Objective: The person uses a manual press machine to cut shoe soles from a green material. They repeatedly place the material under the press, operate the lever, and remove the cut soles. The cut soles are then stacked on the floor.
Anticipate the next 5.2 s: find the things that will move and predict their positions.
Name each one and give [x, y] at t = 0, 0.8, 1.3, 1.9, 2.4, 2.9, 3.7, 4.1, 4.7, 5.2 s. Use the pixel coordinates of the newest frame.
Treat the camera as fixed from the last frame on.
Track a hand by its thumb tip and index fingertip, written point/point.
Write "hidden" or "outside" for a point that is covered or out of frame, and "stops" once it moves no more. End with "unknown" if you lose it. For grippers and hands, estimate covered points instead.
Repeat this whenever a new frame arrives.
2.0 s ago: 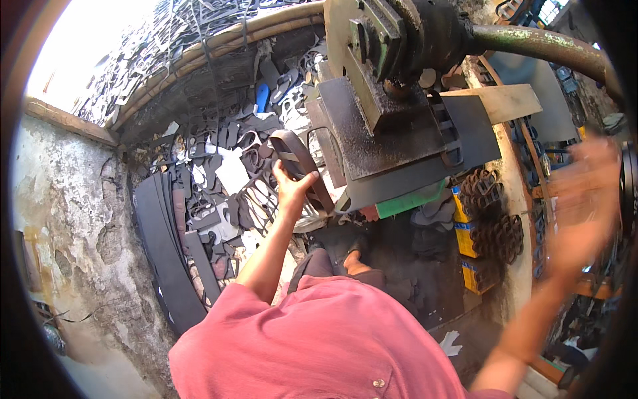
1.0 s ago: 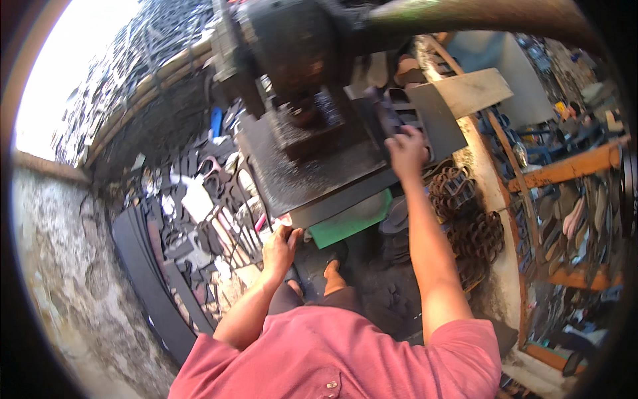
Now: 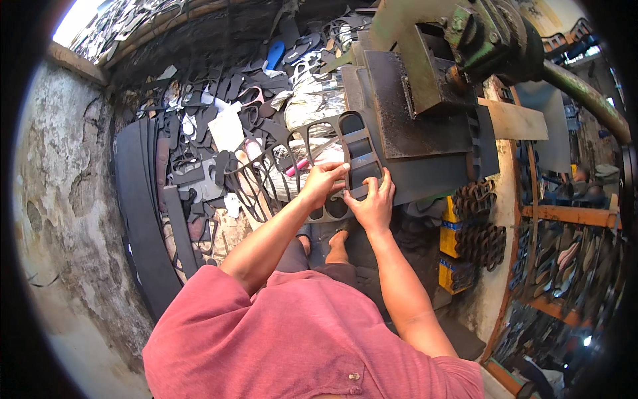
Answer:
sole-shaped metal cutting die: [476, 145] [476, 145] [476, 145] [476, 145] [476, 145] [476, 145] [476, 145] [476, 145] [395, 157] [363, 146]
sole-shaped metal cutting die: [360, 155] hidden hidden hidden hidden [346, 142] [476, 157] [473, 121] [477, 137] [477, 137]
dark rubber sheet with sole cutouts: [409, 180] [446, 123] [472, 111] [472, 111] [470, 111] [430, 169] [430, 169] [424, 164] [410, 171] [413, 176]
long metal press lever: [596, 103] hidden hidden [470, 137] [536, 117] [597, 99] stops
left hand: [346, 166]/[346, 165] [324, 121]/[328, 121] unknown
right hand: [348, 193]/[368, 180] [423, 157]/[435, 149] [569, 153]/[577, 149] [452, 206]/[476, 211] unknown

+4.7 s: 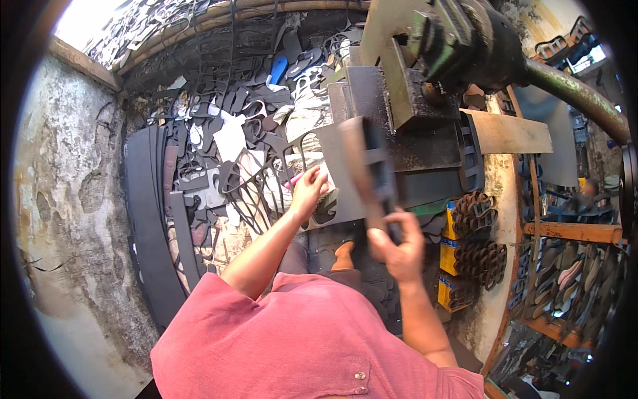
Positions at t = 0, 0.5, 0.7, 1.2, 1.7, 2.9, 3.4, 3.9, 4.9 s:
sole-shaped metal cutting die: [371, 175] [353, 162] [354, 171] [356, 170] hidden hidden hidden [321, 169] [364, 235]
dark rubber sheet with sole cutouts: [399, 190] [401, 194] [398, 195] [402, 189] [456, 140] [486, 147] [469, 132] [407, 187] [407, 187]
long metal press lever: [593, 105] [593, 105] [593, 105] [593, 105] hidden [460, 160] [526, 137] [596, 111] [596, 111]
left hand: [326, 176]/[327, 172] [333, 163]/[332, 157] [334, 164]/[332, 153] [340, 163]/[336, 152] [312, 147]/[317, 145] [453, 238]/[470, 231] [361, 180]/[362, 171] [330, 159]/[302, 151] [361, 264]/[371, 222]
right hand: [374, 230]/[388, 218] [341, 200]/[361, 187] [348, 220]/[376, 194] [366, 221]/[391, 197] [407, 183]/[428, 168] [441, 229]/[466, 235] unknown

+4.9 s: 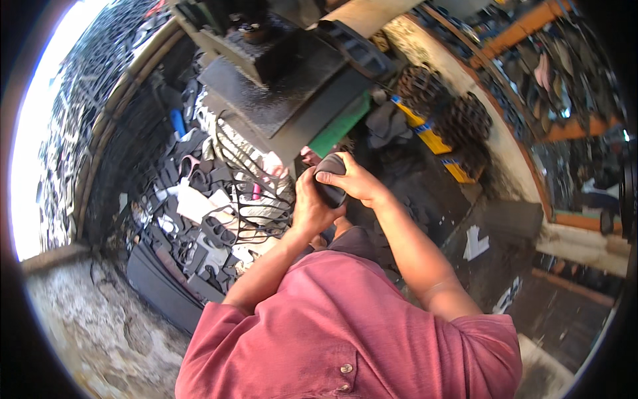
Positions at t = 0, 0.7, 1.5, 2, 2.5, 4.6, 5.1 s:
sole-shaped metal cutting die: [330, 183] [281, 157] [366, 10] stops
sole-shaped metal cutting die: [355, 48] [355, 48] [349, 41] [253, 149] [255, 150] hidden hidden
dark rubber sheet with sole cutouts: [317, 118] [317, 118] [322, 135] [327, 128] [326, 130] [370, 17] [341, 17]
long metal press lever: outside outside outside outside outside [358, 53] outside
left hand: [340, 208]/[313, 169] [316, 159]/[268, 147] [259, 151]/[258, 149] [260, 168]/[263, 165] [261, 165]/[265, 163] [396, 102]/[398, 91] [279, 147]/[272, 137]
right hand: [325, 170]/[328, 163] [338, 184]/[349, 164] [357, 72]/[366, 57] [275, 188]/[274, 155] [279, 184]/[276, 154] [401, 119]/[419, 118] unknown

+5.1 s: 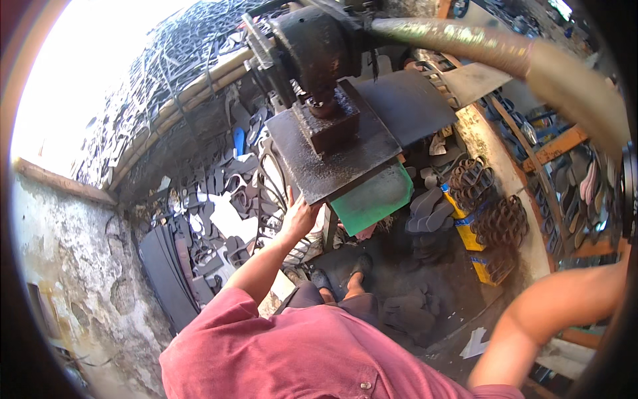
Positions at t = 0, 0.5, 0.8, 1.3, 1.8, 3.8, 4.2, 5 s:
sole-shaped metal cutting die: [439, 83] [439, 83] [439, 83] [439, 83] [439, 83] [300, 206] [305, 212] [321, 204]
sole-shaped metal cutting die: hidden [281, 224] [223, 223] [359, 253] [357, 277] [361, 128] stops
dark rubber sheet with sole cutouts: [404, 108] [332, 203] [349, 207] [367, 192] [367, 192] [361, 212] [360, 212] [373, 200]
long metal press lever: [420, 102] outside stops
dark cut rubber soles: hidden hidden hidden [365, 237] [386, 310] hidden hidden hidden
left hand: [319, 209]/[315, 197] [293, 203]/[271, 209] [250, 227]/[223, 211] [363, 264]/[355, 230] [343, 269]/[345, 234] [288, 213]/[291, 208] [287, 210]/[283, 203] [304, 200]/[298, 188]

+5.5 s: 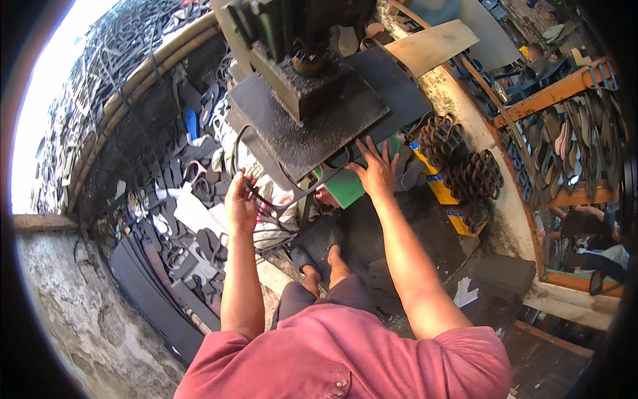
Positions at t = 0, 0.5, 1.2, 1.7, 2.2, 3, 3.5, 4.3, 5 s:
sole-shaped metal cutting die: [337, 160] hidden hidden hidden [258, 213] [414, 68] [407, 55] stops
sole-shaped metal cutting die: [384, 52] [384, 52] [384, 52] [384, 52] [384, 52] [384, 52] [393, 62] [273, 190] [298, 189]
dark rubber sheet with sole cutouts: [374, 135] [390, 70] [390, 70] [378, 76] [335, 181] [339, 169] [335, 175] [342, 183] [346, 171]
long metal press lever: outside outside [406, 111] hidden hidden outside stops
left hand: [238, 177]/[244, 170] [260, 74]/[245, 60] [426, 172]/[430, 159] [294, 190]/[291, 181] [251, 201]/[250, 200] [277, 190]/[256, 179] [274, 185]/[275, 185] [278, 205]/[281, 201] [289, 183]/[289, 181]
right hand: [347, 166]/[358, 142] [381, 124]/[390, 118] [402, 180]/[429, 170] unknown

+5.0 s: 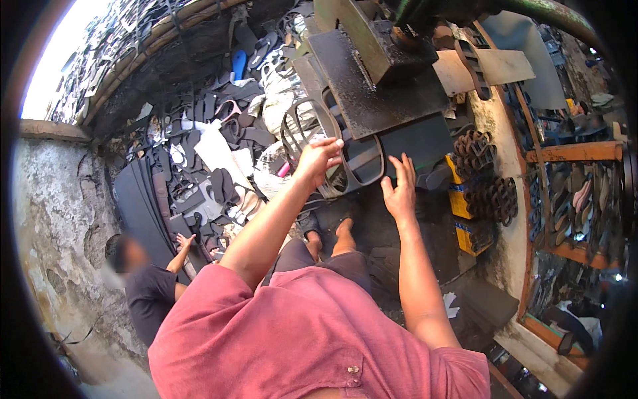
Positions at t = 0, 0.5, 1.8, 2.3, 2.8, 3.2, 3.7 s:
sole-shaped metal cutting die: [356, 148] [382, 138] hidden hidden [338, 158] [268, 161] [449, 127]
dark rubber sheet with sole cutouts: [394, 150] [411, 130] [472, 85] [446, 64] [399, 159] [376, 144] [402, 144]
long metal press lever: [563, 18] hidden [458, 106] [488, 74] [539, 13] stops
left hand: [341, 141]/[338, 141] [297, 127]/[303, 129] [453, 168]/[457, 160] [362, 140]/[355, 127] [353, 136]/[319, 137] [317, 168]/[264, 130] [391, 148]/[360, 120]
right hand: [381, 177]/[388, 155] [396, 152]/[408, 133] [439, 179]/[465, 179] unknown

